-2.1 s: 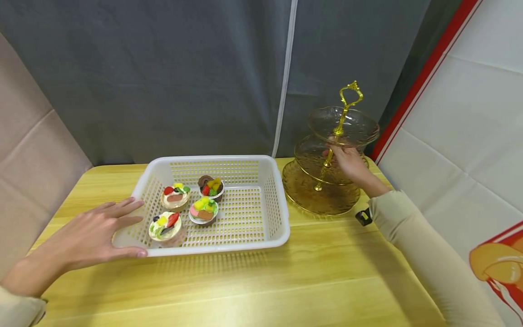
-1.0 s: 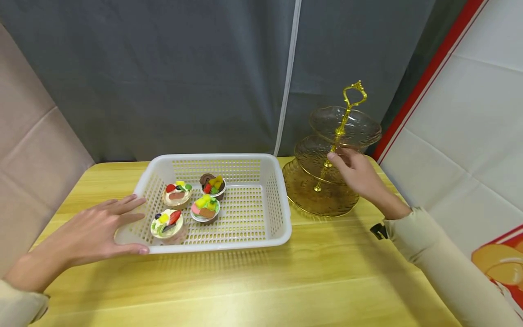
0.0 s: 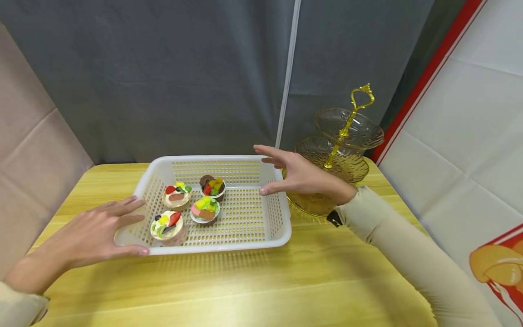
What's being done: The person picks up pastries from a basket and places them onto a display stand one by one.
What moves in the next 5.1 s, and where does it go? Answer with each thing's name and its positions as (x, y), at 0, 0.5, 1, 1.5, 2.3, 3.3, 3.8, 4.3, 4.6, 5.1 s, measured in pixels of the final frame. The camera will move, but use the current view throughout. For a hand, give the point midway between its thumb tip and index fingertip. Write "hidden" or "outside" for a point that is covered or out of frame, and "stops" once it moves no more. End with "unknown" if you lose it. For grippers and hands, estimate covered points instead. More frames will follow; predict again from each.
cupcake with yellow, pink and green toppings: (205, 211) (205, 211) (205, 211) (205, 211) (205, 211) (202, 210) (200, 210) (199, 209) (196, 202) (204, 180)
right hand: (257, 168) (235, 179) (218, 188) (205, 194) (201, 206) (197, 213) (197, 213) (196, 211) (193, 206) (198, 184)

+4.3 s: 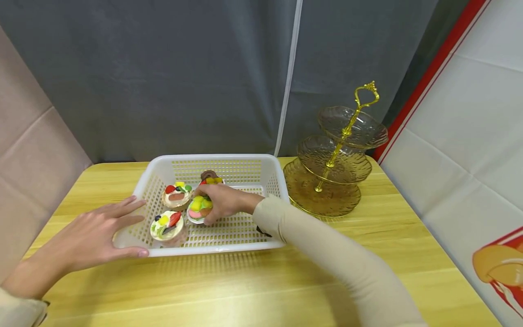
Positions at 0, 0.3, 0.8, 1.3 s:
cupcake with yellow, pink and green toppings: (199, 209) (196, 202) (204, 180) (235, 163)
right hand: (197, 211) (193, 206) (198, 184) (229, 162)

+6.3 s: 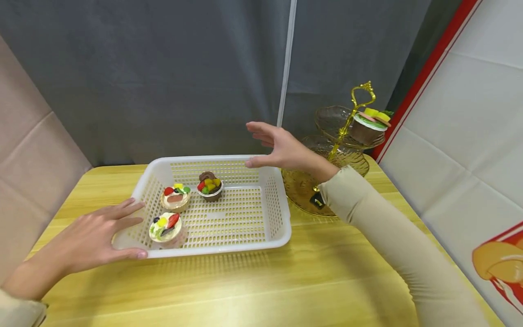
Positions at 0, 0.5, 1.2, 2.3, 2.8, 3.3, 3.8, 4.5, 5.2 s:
right hand: (247, 142) (230, 151) (210, 165) (204, 181) (203, 184) (201, 188) (199, 187) stops

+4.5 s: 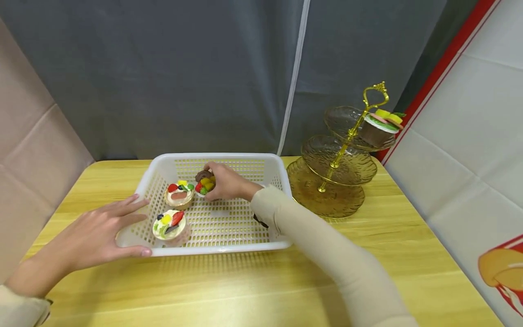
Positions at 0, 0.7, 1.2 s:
chocolate cupcake with strawberry and yellow fruit: (205, 183) (211, 179) (231, 171)
right hand: (201, 186) (202, 184) (224, 172)

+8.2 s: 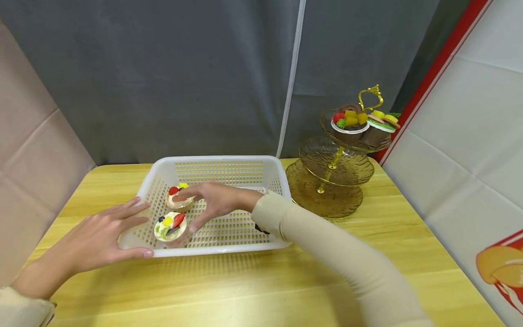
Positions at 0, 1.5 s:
right hand: (179, 217) (168, 233)

